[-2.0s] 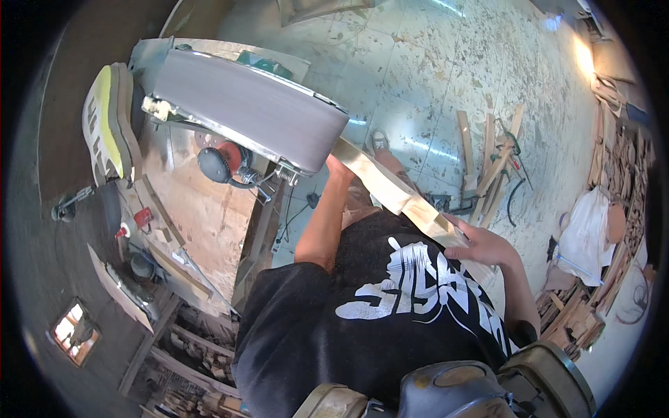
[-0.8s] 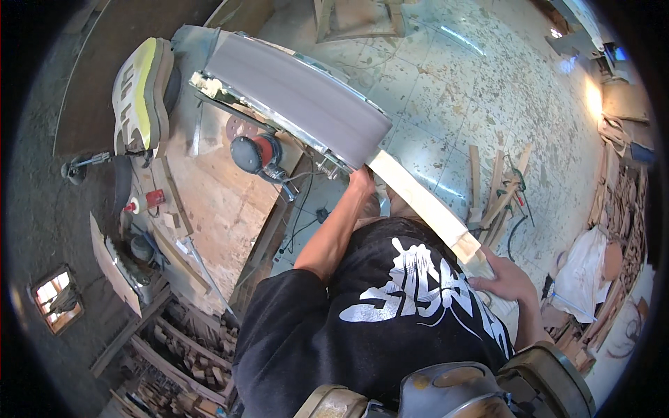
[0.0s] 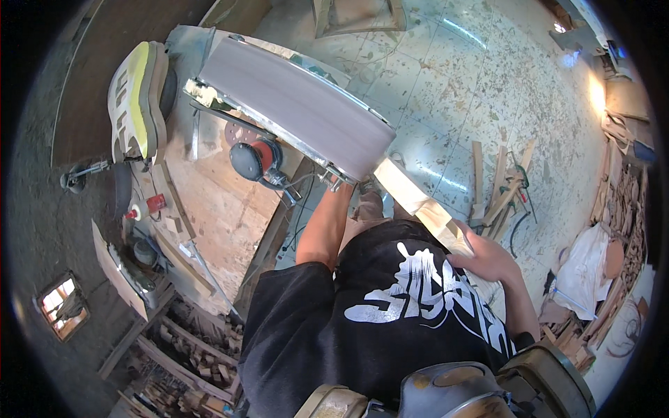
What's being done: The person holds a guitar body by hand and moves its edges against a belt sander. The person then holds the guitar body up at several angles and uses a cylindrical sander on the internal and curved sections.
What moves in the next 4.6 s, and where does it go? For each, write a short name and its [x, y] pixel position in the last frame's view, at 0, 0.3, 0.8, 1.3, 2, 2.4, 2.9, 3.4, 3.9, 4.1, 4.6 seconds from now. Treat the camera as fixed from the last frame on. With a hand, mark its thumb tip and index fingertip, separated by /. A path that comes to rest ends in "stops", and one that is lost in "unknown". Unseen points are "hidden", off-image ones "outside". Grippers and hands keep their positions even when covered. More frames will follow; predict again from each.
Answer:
unfinished wooden guitar body: [420, 206] [418, 203] [421, 204] [421, 203] [421, 203] [420, 205] [418, 204] [434, 226] [456, 207] [485, 190] [558, 141]
right hand: [449, 260]/[458, 220] [446, 254]/[455, 214] [445, 248]/[455, 212] [443, 245]/[455, 212] [450, 249]/[463, 213] [448, 244]/[460, 215] [445, 238]/[454, 213] [473, 283]/[475, 252] [482, 283]/[485, 252] [488, 276]/[501, 238] [507, 216]/[541, 202]

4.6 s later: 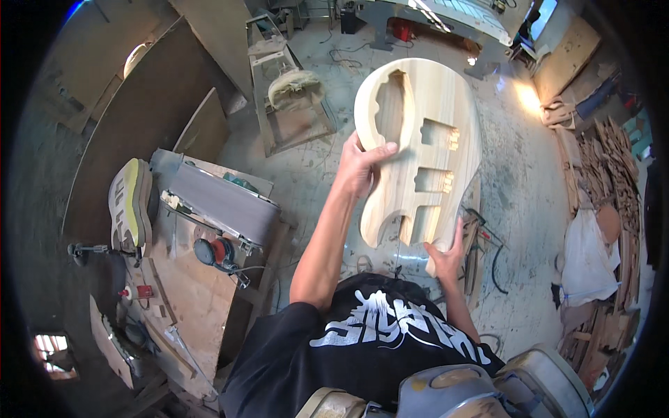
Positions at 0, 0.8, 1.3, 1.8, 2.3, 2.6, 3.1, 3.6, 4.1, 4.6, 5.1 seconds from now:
unfinished wooden guitar body: [420, 155] [427, 225] [364, 259] [342, 265] [326, 266] [324, 260] [322, 257] [321, 250] stops
left hand: [387, 140]/[389, 125] [401, 236]/[410, 205] [303, 251]/[306, 243] [298, 243]/[307, 233] [285, 242]/[288, 230] [282, 241]/[287, 230] [283, 241]/[288, 232] [284, 238]/[292, 231] [299, 240]/[305, 233] [299, 240]/[312, 232] [289, 241]/[300, 231]
right hand: [426, 247]/[458, 218] [469, 229]/[474, 202] [403, 286]/[414, 263] [364, 298]/[373, 270] [339, 293]/[347, 263] [331, 286]/[339, 255] [327, 276]/[332, 248] [324, 267]/[328, 242] [318, 260]/[323, 242] [314, 254]/[317, 240] [320, 267]/[323, 243]

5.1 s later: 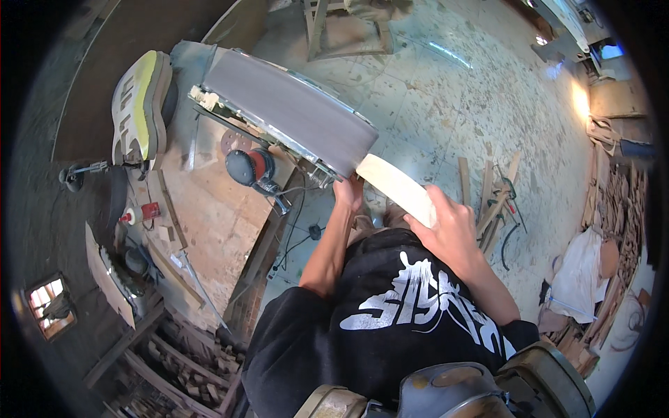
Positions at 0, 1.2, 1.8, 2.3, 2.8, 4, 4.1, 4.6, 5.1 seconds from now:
unfinished wooden guitar body: [391, 186] [422, 203] [407, 190] [400, 185] [394, 180] [389, 185] [400, 193] [447, 205] [479, 198]
left hand: [342, 163]/[355, 154] [365, 173]/[374, 159] [347, 163]/[351, 151] [346, 159]/[354, 150] [351, 159]/[357, 152] [355, 170]/[368, 165] [354, 168]/[369, 163] [406, 144]/[416, 145] [457, 135]/[460, 129]
right hand: [412, 218]/[424, 193] [455, 247]/[475, 213] [431, 226]/[447, 196] [422, 217]/[436, 189] [411, 206]/[422, 183] [402, 198]/[413, 180] [418, 211]/[431, 194] [460, 255]/[479, 242] [481, 254]/[500, 239]

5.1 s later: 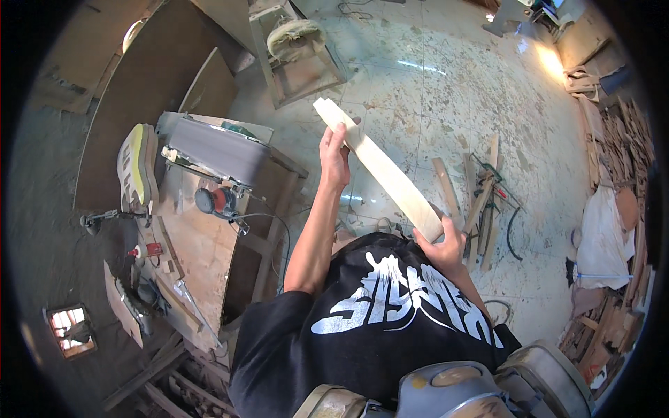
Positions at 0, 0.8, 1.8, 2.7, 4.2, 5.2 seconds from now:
unfinished wooden guitar body: [387, 173] [382, 155] [355, 208] [324, 199] [325, 194] [355, 210]
left hand: [334, 124]/[350, 119] [370, 125]/[357, 106] [318, 212]/[317, 177] [296, 205]/[296, 183] [301, 198]/[298, 181] [305, 192]/[315, 177]
right hand: [418, 232]/[434, 209] [422, 226]/[436, 200] [408, 256]/[417, 223] [344, 231]/[347, 196] [336, 220]/[340, 189] [408, 244]/[405, 214]

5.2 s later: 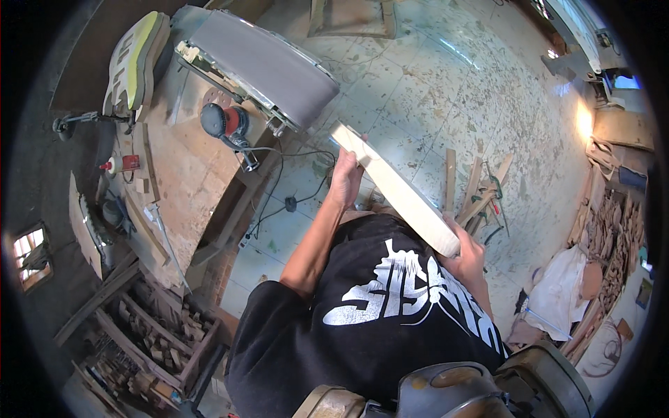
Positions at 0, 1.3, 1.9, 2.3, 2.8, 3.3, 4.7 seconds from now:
unfinished wooden guitar body: [399, 191] [438, 178] [427, 179] [446, 181] [439, 201] [421, 202] [401, 208]
left hand: [351, 151]/[358, 134] [418, 118]/[405, 115] [394, 126]/[386, 119] [338, 138]/[357, 127] [413, 140]/[403, 121] [393, 128]/[388, 124] [341, 168]/[348, 137]
right hand: [439, 246]/[449, 218] [510, 187]/[502, 177] [502, 184]/[487, 177] [507, 193]/[490, 183] [467, 228]/[452, 228] [450, 249]/[433, 251] [440, 288]/[461, 266]

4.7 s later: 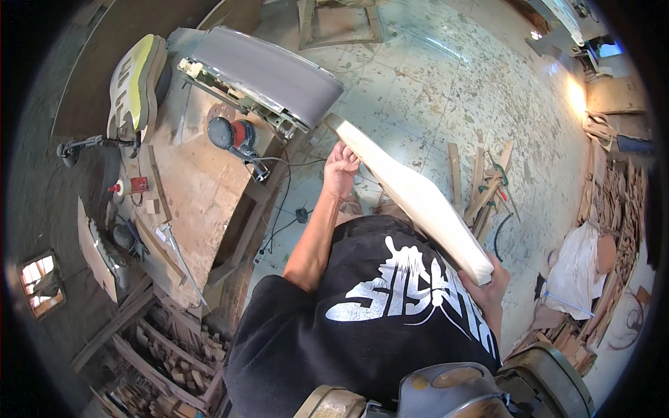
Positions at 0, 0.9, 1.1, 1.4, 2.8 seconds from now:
unfinished wooden guitar body: [414, 199] [401, 177] [396, 168] [394, 163] [388, 161]
left hand: [350, 168]/[354, 137] [334, 144]/[330, 122] [328, 142]/[323, 126] [315, 129]/[318, 121] [328, 133]/[330, 127]
right hand: [462, 272]/[480, 248] [449, 242]/[468, 212] [441, 228]/[460, 196] [434, 213]/[449, 178] [416, 191]/[433, 162]

